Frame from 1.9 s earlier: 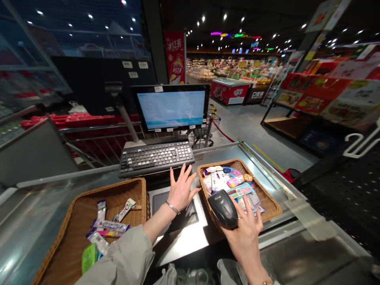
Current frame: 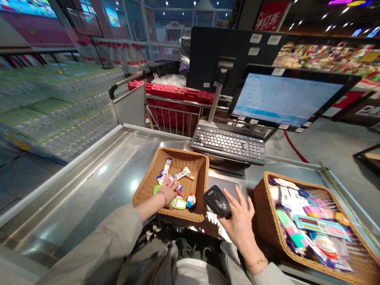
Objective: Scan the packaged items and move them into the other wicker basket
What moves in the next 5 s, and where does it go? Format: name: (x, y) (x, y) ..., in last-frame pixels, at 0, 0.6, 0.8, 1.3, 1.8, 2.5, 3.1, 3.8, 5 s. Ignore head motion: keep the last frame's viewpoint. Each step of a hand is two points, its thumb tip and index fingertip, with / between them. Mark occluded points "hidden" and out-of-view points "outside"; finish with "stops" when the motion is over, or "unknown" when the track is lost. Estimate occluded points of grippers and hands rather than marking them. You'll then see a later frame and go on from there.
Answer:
black handheld barcode scanner: (217, 201) (219, 201) (220, 201) (221, 203) (223, 205) (227, 205) (233, 205) (232, 200) (245, 202)
light green candy box: (179, 203) (179, 203) (179, 204) (176, 184) (175, 187) (183, 185) (185, 187) (191, 174) (223, 170)
left hand: (173, 208)/(179, 196) (176, 208)/(178, 199) (177, 208)/(179, 199) (172, 184)/(176, 179) (169, 188)/(173, 183) (181, 188)/(180, 181) (181, 190)/(183, 180) (187, 174)/(186, 173) (212, 168)/(212, 168)
right hand: (222, 213)/(221, 209) (224, 212)/(223, 209) (224, 213)/(223, 208) (226, 214)/(226, 212) (227, 216)/(229, 215) (231, 216)/(232, 217) (238, 216)/(236, 213) (239, 211)/(236, 206) (252, 212)/(251, 202)

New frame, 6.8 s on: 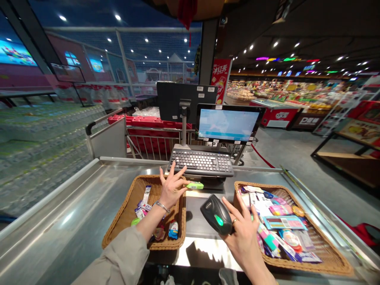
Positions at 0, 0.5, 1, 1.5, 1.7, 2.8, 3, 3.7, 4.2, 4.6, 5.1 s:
black handheld barcode scanner: (216, 215) (223, 214) (243, 222) (265, 234) (273, 239) (303, 244) (303, 244) (246, 220) (205, 216) (190, 219) (193, 221)
light green candy box: (195, 185) (201, 184) (219, 189) (238, 196) (243, 199) (264, 197) (263, 195) stops
left hand: (188, 186)/(190, 184) (195, 183)/(196, 183) (215, 187)/(215, 185) (236, 194)/(235, 192) (242, 197)/(241, 194) (265, 197)/(264, 196) (262, 200)/(267, 190) (210, 198)/(209, 187) (162, 211)/(162, 201) (152, 221)/(152, 208) (164, 230)/(168, 215)
right hand: (223, 222)/(220, 212) (230, 222)/(227, 208) (251, 231)/(248, 217) (272, 245)/(271, 231) (279, 251)/(279, 237) (308, 256)/(308, 245) (308, 255)/(310, 242) (252, 232)/(249, 224) (211, 225)/(209, 220) (196, 229)/(196, 227) (199, 230)/(198, 224)

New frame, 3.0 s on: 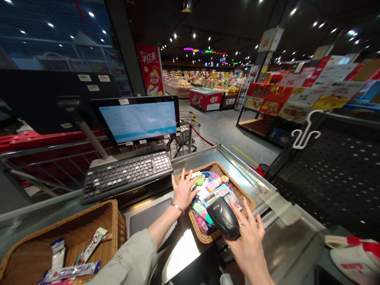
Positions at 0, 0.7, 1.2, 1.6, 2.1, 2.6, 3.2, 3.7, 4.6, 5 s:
black handheld barcode scanner: (223, 218) (181, 222) (135, 248) (117, 265) (123, 263) (132, 254) (133, 251) (136, 243) (127, 248) (134, 247)
blue and white Kinder egg: (110, 282) (110, 282) (110, 282) (110, 282) (110, 282) (110, 282) outside (84, 267) (37, 277) (68, 263)
left hand: (197, 188)/(198, 178) (143, 218)/(141, 204) (71, 282)/(71, 265) outside/(58, 284) outside/(97, 269) outside/(118, 265) outside/(116, 273) (91, 276)/(90, 250) (59, 278)/(34, 259) (79, 268)/(69, 251)
right hand: (227, 226)/(226, 213) (186, 233)/(184, 226) (143, 257)/(140, 251) (126, 273)/(127, 270) (131, 272)/(130, 264) (137, 266)/(139, 259) (138, 262)/(139, 255) (142, 252)/(141, 249) (130, 259)/(131, 249) (137, 258)/(137, 248)

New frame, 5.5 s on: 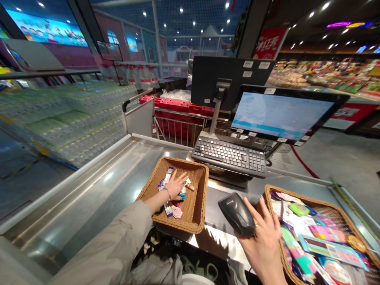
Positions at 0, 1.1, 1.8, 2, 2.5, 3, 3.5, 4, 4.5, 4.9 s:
black handheld barcode scanner: (237, 214) (231, 209) (235, 213) (235, 213) (235, 213) (237, 216) (238, 217) (237, 215) (242, 213) (247, 217)
blue and white Kinder egg: (183, 192) (186, 189) (187, 192) (187, 193) (186, 197) (187, 198) (187, 196) (190, 182) (210, 179) (221, 179)
left hand: (183, 199)/(186, 186) (182, 193)/(185, 179) (186, 193)/(187, 189) (185, 193)/(186, 191) (184, 199)/(185, 190) (185, 206)/(185, 196) (184, 203)/(184, 193) (188, 187)/(187, 178) (206, 183)/(206, 174) (215, 182)/(216, 173)
right hand: (239, 223)/(240, 221) (236, 220)/(235, 218) (239, 223)/(238, 218) (239, 223)/(238, 219) (239, 225)/(237, 217) (242, 227)/(240, 221) (241, 227)/(241, 221) (244, 224)/(241, 217) (249, 223)/(247, 212) (259, 229)/(253, 217)

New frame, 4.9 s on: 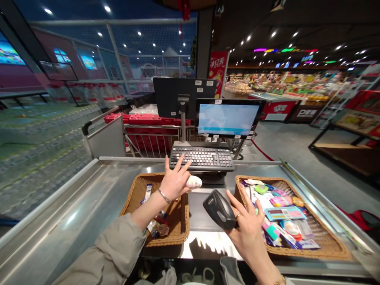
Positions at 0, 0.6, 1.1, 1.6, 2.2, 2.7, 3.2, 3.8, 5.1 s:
black handheld barcode scanner: (220, 209) (223, 212) (223, 213) (226, 215) (244, 216) (264, 225) (286, 231) (328, 245) (276, 222)
blue and white Kinder egg: (194, 182) (198, 183) (198, 183) (197, 181) (211, 181) (229, 184) (245, 189) (266, 200) hidden
left hand: (191, 186)/(191, 178) (195, 187)/(194, 179) (195, 187)/(195, 179) (195, 185)/(194, 177) (209, 186)/(209, 176) (227, 189)/(228, 178) (244, 195)/(245, 183) (265, 206)/(267, 193) (237, 206)/(238, 186)
right hand: (229, 216)/(224, 207) (233, 218)/(228, 210) (233, 219)/(228, 209) (236, 220)/(230, 211) (251, 222)/(248, 211) (269, 234)/(268, 222) (288, 240)/(291, 234) (325, 253)/(329, 247) (274, 231)/(279, 224)

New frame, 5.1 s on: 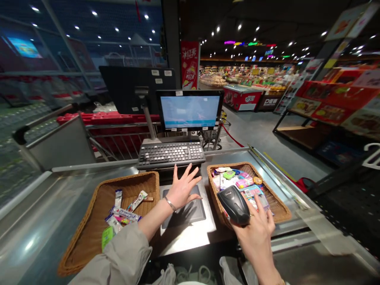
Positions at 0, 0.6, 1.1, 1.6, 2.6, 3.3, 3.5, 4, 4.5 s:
black handheld barcode scanner: (234, 205) (182, 201) (167, 207) (162, 210) (168, 206) (173, 207) (172, 208) (170, 209) (170, 211)
white Dove chocolate bar: (138, 200) (138, 200) (138, 200) (138, 200) (138, 200) (141, 200) (140, 199) (135, 202) (133, 212)
left hand: (202, 197)/(202, 178) (140, 210)/(137, 189) (123, 221)/(125, 201) (118, 229)/(125, 208) (138, 211)/(139, 199) (139, 206)/(139, 199) (139, 205)/(138, 199) (140, 206)/(137, 198) (128, 217)/(127, 198)
right hand: (231, 214)/(236, 206) (185, 211)/(185, 207) (172, 216)/(172, 215) (167, 218)/(168, 218) (174, 214)/(173, 213) (178, 215)/(177, 214) (178, 215)/(177, 214) (175, 217)/(175, 215) (174, 218)/(174, 216)

